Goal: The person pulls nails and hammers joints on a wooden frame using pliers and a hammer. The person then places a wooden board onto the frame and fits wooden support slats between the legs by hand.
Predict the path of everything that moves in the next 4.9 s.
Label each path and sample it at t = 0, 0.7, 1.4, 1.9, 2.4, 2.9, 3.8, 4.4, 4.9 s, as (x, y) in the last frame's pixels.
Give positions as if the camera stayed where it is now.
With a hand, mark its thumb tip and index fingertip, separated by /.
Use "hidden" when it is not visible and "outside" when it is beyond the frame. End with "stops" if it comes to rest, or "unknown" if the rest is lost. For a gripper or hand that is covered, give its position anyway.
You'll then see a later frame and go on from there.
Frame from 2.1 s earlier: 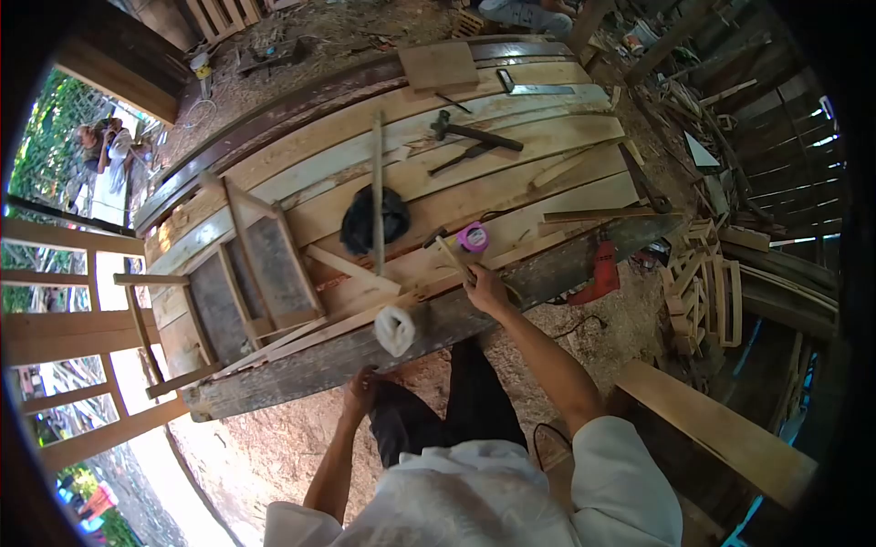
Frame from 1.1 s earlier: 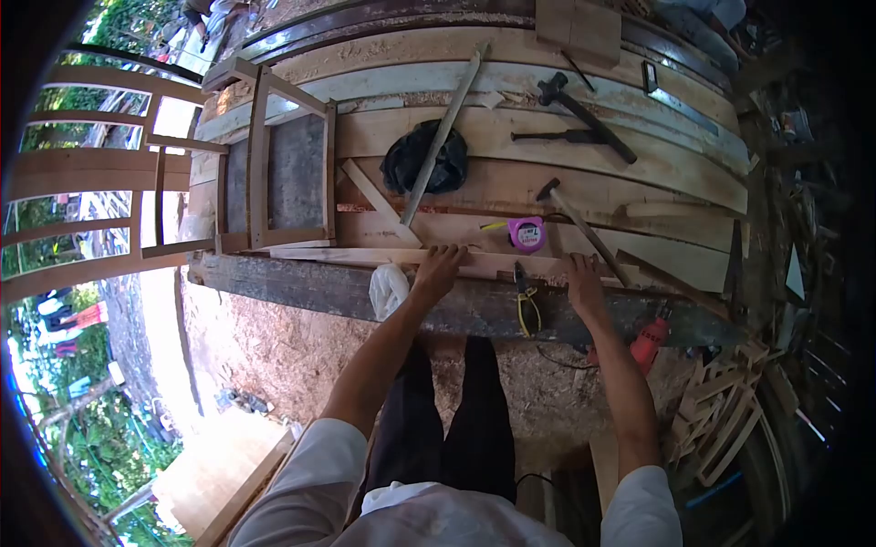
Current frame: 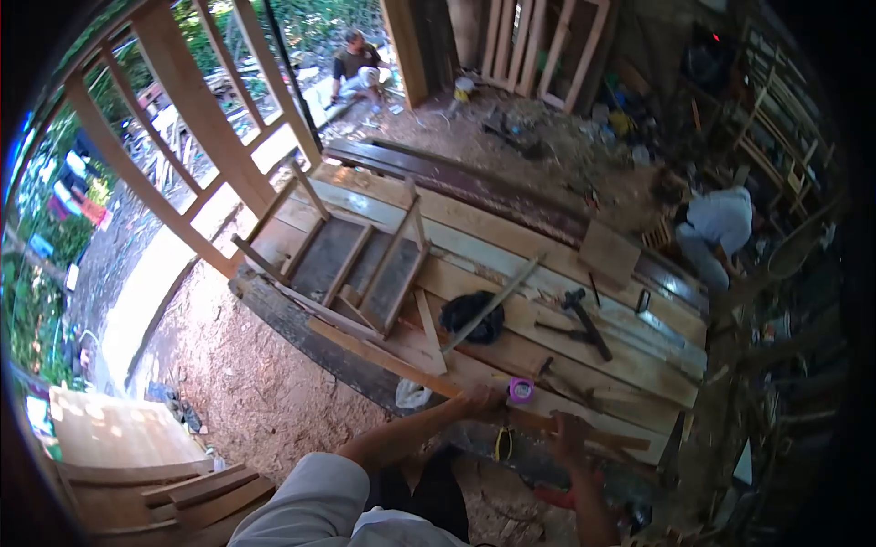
long wooden slat: (472, 399) (354, 376) (329, 316) (372, 278) (376, 248) stops
left hand: (503, 407)/(494, 400) (360, 404)/(364, 393) (244, 297)/(234, 278) (279, 266)/(277, 245) (299, 244)/(301, 224) (298, 222)/(302, 211) (279, 212)/(279, 214) (272, 204)/(279, 215) (273, 200)/(276, 210)
right hand: (545, 431)/(555, 411) (380, 414)/(387, 391) (333, 339)/(346, 322) (365, 291)/(368, 273) (375, 258)/(380, 241) (398, 255)/(401, 240) (393, 246)/(394, 229) (384, 245)/(387, 229) (385, 250)/(393, 235)

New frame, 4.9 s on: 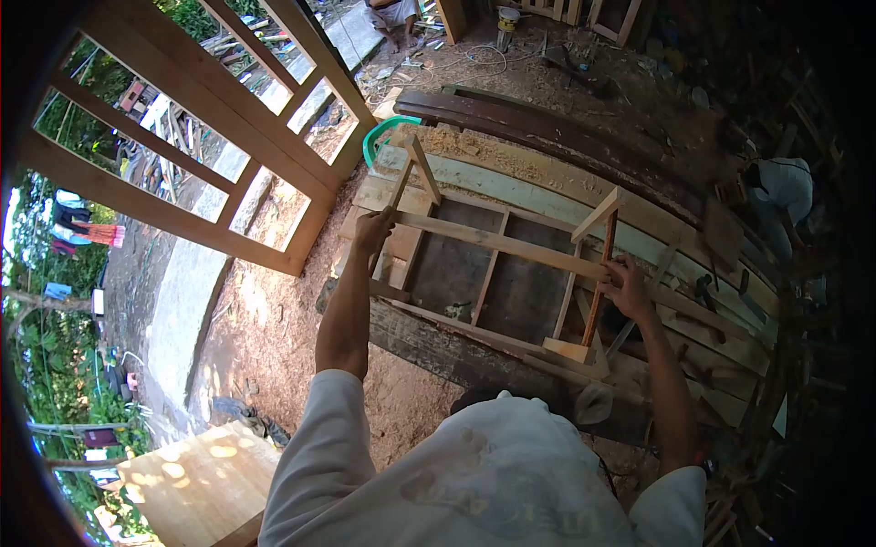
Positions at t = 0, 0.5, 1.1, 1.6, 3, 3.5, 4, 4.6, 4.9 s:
long wooden slat: (575, 265) (572, 269) (575, 268) (580, 267) (679, 438) (688, 397) (675, 361) (677, 370) (677, 370)
shorter wooden slat: (472, 331) (472, 331) (472, 331) (472, 331) (472, 331) (472, 331) (472, 331) (558, 375) (593, 374)
left hand: (389, 204)/(392, 216) (388, 208)/(391, 219) (388, 204)/(391, 216) (397, 210)/(387, 198) (644, 447)/(657, 435) (666, 392)/(675, 381) (632, 364)/(640, 357) (582, 381)/(585, 377) (608, 379)/(614, 371)
right hand: (603, 285)/(607, 264) (599, 288)/(604, 267) (607, 287)/(614, 266) (613, 284)/(615, 273) (698, 469)/(719, 460) (701, 412)/(706, 400) (683, 379)/(687, 368) (639, 400)/(638, 393) (669, 395)/(669, 389)

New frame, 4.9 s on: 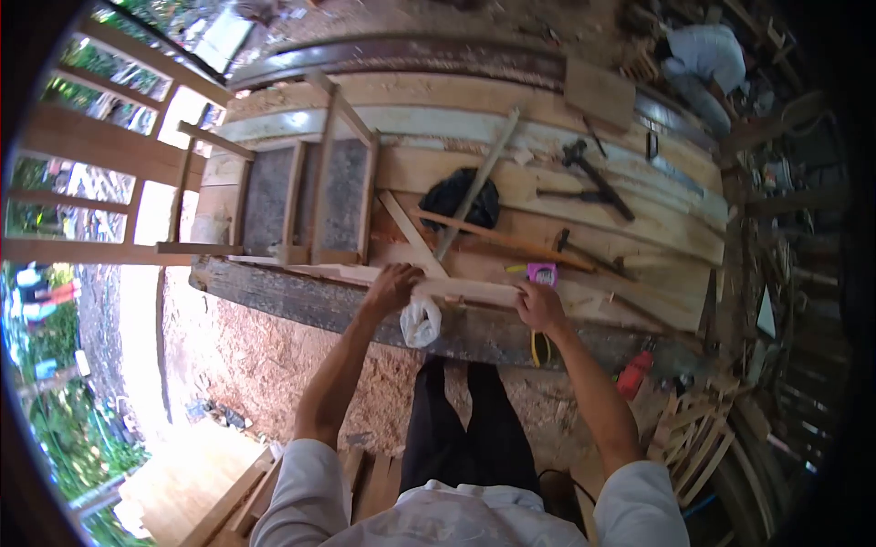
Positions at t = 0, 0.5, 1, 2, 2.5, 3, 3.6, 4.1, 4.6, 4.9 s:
shorter wooden slat: (431, 284) (377, 279) (268, 250) (291, 182) (290, 178) (298, 182) stops
left hand: (416, 284)/(422, 274) (337, 344)/(331, 323) (184, 363)/(178, 348) (201, 195)/(207, 192) (209, 189)/(215, 187) (214, 190)/(219, 188) (210, 193)/(215, 190) stops
right hand: (520, 295)/(520, 286) (479, 321)/(468, 290) (311, 347)/(300, 319) (301, 189)/(310, 168) (273, 191)/(285, 170) (325, 177)/(336, 182) (312, 174)/(318, 181) (322, 172)/(320, 181) stops

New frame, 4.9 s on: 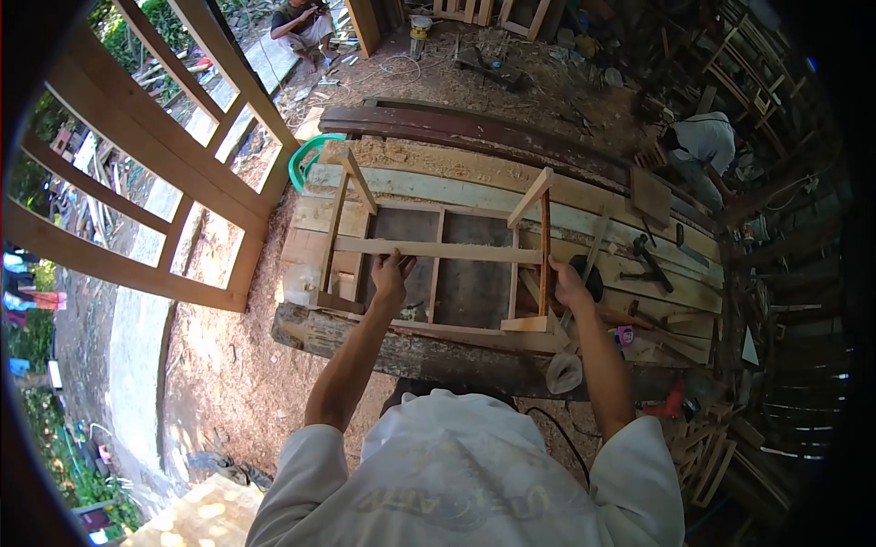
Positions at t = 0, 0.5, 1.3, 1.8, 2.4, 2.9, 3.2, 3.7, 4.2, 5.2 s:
left hand: (394, 248)/(395, 247) (396, 246)/(394, 244) (354, 236)/(356, 235) (357, 237)/(346, 238) (359, 240)/(338, 243) (395, 239)/(394, 235) (393, 244)/(394, 241) stops

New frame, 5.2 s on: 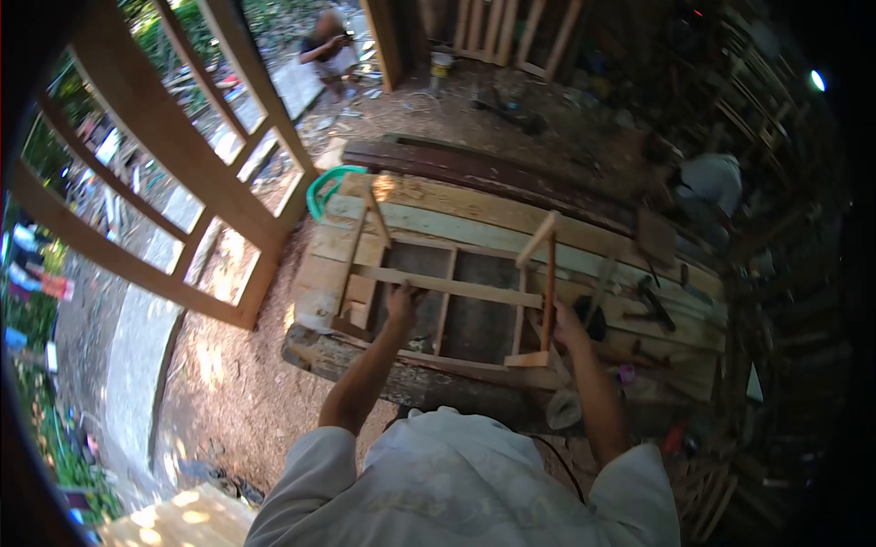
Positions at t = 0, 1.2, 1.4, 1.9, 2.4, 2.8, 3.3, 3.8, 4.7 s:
left hand: (407, 278)/(405, 275) (395, 281)/(391, 277) (394, 280)/(388, 277) (410, 282)/(406, 277) (411, 283)/(406, 278) (408, 276)/(399, 271) (410, 281)/(404, 278) (402, 286)/(396, 284) (400, 286)/(396, 283)

